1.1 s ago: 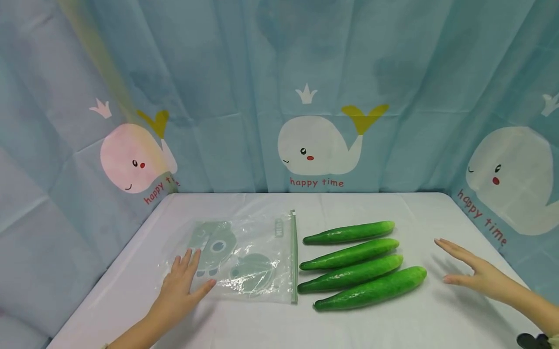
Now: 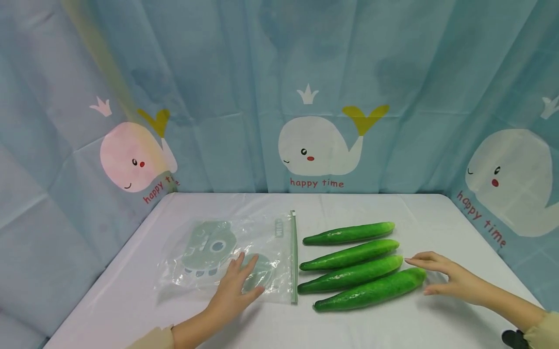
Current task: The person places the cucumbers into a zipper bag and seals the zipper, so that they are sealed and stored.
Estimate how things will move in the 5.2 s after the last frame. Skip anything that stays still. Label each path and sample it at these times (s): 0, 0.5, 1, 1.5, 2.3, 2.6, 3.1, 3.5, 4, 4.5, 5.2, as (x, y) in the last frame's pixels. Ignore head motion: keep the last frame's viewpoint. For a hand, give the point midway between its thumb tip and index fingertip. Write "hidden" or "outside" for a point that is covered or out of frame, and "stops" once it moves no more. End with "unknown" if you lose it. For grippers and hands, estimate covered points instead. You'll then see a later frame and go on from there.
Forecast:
green cucumber: (371, 292) (371, 292) (371, 292) (371, 292) (372, 292) (371, 292) (373, 296) (369, 301) (359, 292) (351, 279) (343, 259)
left hand: (256, 275) (276, 276) (287, 274) (297, 268) (294, 270) (290, 266) (282, 260) (273, 255) (267, 255) (264, 254) (261, 254)
right hand: (411, 278) (405, 282) (401, 286) (398, 288) (396, 289) (397, 290) (400, 296) (399, 299) (387, 293) (378, 282) (366, 263)

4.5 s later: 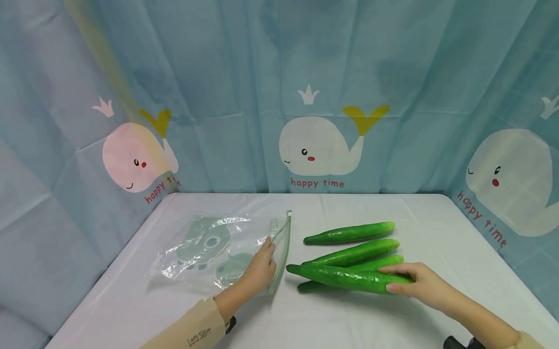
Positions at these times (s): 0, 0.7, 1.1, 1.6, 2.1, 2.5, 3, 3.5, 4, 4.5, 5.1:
green cucumber: (352, 278) (343, 259) (337, 254) (333, 246) (327, 238) (324, 235) (323, 231) (316, 228) (314, 228) stops
right hand: (379, 281) (366, 262) (360, 257) (354, 250) (348, 241) (343, 235) (338, 228) (336, 221) (334, 224) (330, 225) (335, 228)

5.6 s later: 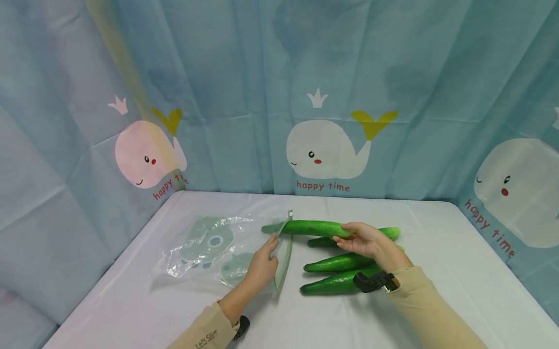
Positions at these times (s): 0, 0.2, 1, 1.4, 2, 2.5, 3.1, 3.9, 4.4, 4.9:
green cucumber: (308, 228) (306, 227) (298, 228) (295, 228) (289, 227) (282, 227) (278, 227) (272, 226) (268, 226) (264, 226)
right hand: (337, 227) (336, 227) (327, 229) (324, 229) (319, 230) (310, 230) (306, 231) (302, 229) (297, 228) (294, 228)

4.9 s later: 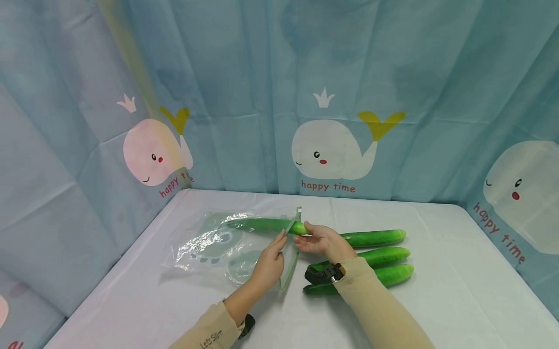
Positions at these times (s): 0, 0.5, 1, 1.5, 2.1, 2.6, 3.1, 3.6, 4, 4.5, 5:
green cucumber: (267, 225) (263, 224) (261, 224) (256, 222) stops
right hand: (298, 228) (296, 231) (291, 229) (291, 230) (298, 230) (326, 224) (351, 229) (359, 228) (364, 239) (368, 261) (368, 276)

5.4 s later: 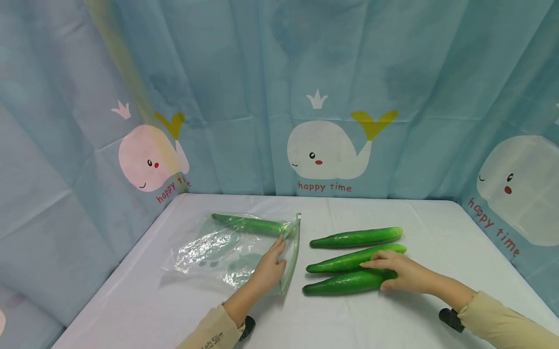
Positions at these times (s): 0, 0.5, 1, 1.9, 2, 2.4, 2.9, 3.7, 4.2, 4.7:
green cucumber: (356, 281) (357, 281) (359, 279) (364, 271) (364, 270) (365, 255) (359, 247) (346, 244) (336, 244) (325, 243)
right hand: (366, 280) (374, 280) (379, 279) (393, 261) (394, 260) (400, 253) (392, 247) (374, 245) (364, 242) (351, 242)

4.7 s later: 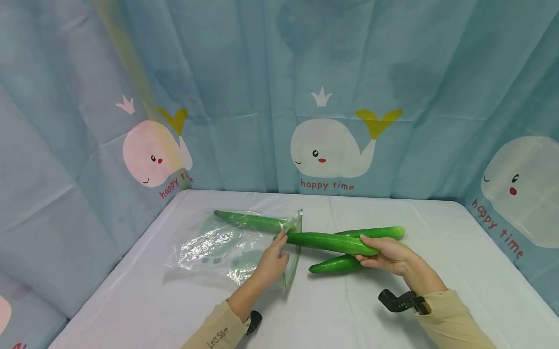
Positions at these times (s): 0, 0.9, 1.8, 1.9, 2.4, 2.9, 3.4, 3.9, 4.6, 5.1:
green cucumber: (328, 241) (315, 240) (303, 236) (301, 236) (295, 234) (290, 233) (285, 233) (275, 232) (264, 231) (258, 232)
right hand: (353, 241) (339, 240) (327, 236) (324, 236) (317, 235) (315, 236) (311, 237) (304, 238) (296, 240) (293, 241)

